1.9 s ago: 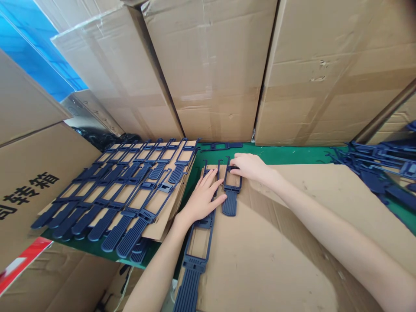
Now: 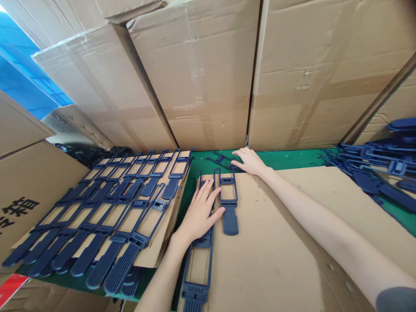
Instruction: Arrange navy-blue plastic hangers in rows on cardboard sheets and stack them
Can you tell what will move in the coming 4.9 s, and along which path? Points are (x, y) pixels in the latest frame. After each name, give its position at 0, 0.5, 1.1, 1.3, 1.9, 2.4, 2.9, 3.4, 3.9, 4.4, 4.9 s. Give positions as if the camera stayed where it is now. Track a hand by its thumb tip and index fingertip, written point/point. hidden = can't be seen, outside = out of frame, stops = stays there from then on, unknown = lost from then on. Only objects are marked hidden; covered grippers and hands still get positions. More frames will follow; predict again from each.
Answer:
navy-blue plastic hanger: (228, 162) (234, 160) (249, 144) (253, 151) (254, 168) (269, 186) (250, 201) (251, 237) (245, 234) (239, 239) (238, 242)
right hand: (232, 161)/(233, 155) (243, 162)/(237, 156) (252, 150)/(248, 147) (249, 142)/(247, 141) (241, 153)/(233, 150) (233, 173)/(221, 161) (229, 171)/(230, 182) (236, 209)/(233, 205) (226, 202)/(226, 204) (231, 192)/(233, 191) (233, 212)/(225, 206)

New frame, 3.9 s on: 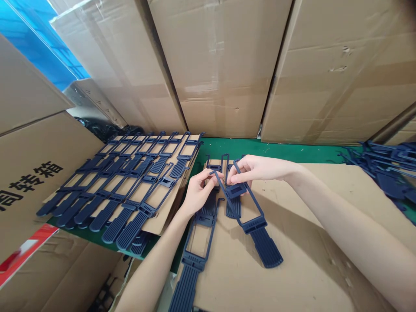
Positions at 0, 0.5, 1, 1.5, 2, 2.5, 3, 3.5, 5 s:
navy-blue plastic hanger: (248, 214) (244, 216) (245, 218) (245, 240) (228, 247) (227, 246) (228, 247) (232, 248) (236, 243)
left hand: (220, 177)/(223, 175) (216, 174)/(220, 173) (217, 175)/(220, 175) (218, 180)/(224, 180) (214, 180)/(220, 179) (223, 187)/(227, 185) (233, 209)/(229, 198) (235, 209)/(223, 200) (226, 198)/(217, 202)
right hand: (232, 183)/(230, 187) (237, 176)/(239, 176) (236, 196)/(229, 189) (245, 206)/(247, 208) (237, 225)/(239, 217) (247, 204)/(245, 213) (252, 199)/(251, 211) (249, 200)/(244, 204) (257, 196)/(253, 198)

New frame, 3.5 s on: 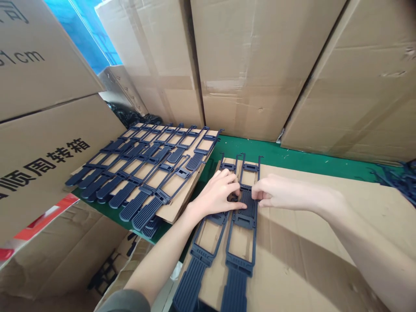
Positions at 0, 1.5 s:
left hand: (248, 209)/(236, 197) (240, 196)/(230, 199)
right hand: (264, 202)/(258, 206) (273, 199)/(268, 201)

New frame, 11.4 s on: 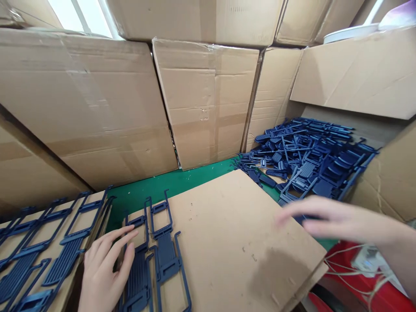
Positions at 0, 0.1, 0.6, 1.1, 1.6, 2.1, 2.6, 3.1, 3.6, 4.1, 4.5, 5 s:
navy-blue plastic hanger: hidden hidden (296, 150) (303, 148) (311, 146) (269, 193) (243, 215) (237, 217) (217, 218) (194, 216) (190, 224) (188, 224)
left hand: (133, 247)/(139, 236) (133, 247)/(140, 236) (136, 247)/(142, 238) (135, 248)/(142, 240) (135, 249)/(142, 240) (136, 247)/(143, 239) (135, 247)/(144, 240) (130, 251)/(141, 244) (131, 252)/(142, 247) (134, 250)/(145, 243) (177, 220)/(171, 200) (183, 223)/(177, 202)
right hand: (293, 230)/(277, 225) (280, 177)/(273, 173) (283, 159)/(287, 148) unknown

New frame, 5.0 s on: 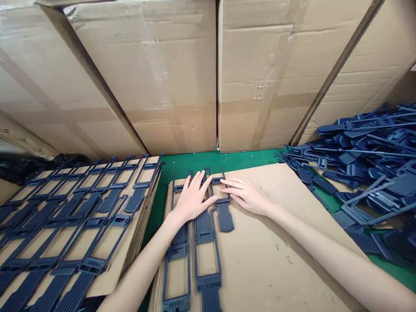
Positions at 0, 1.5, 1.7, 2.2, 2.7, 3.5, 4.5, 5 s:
navy-blue plastic hanger: hidden (309, 158) (304, 151) (273, 162) (247, 185) (260, 212) (245, 273) (239, 275)
right hand: (232, 195)/(221, 193) (306, 156)/(311, 156) (314, 151)/(314, 152) (289, 155)/(286, 160) (255, 183)/(247, 181) (254, 194)/(260, 191) (229, 253)/(229, 241) (227, 250)/(229, 244)

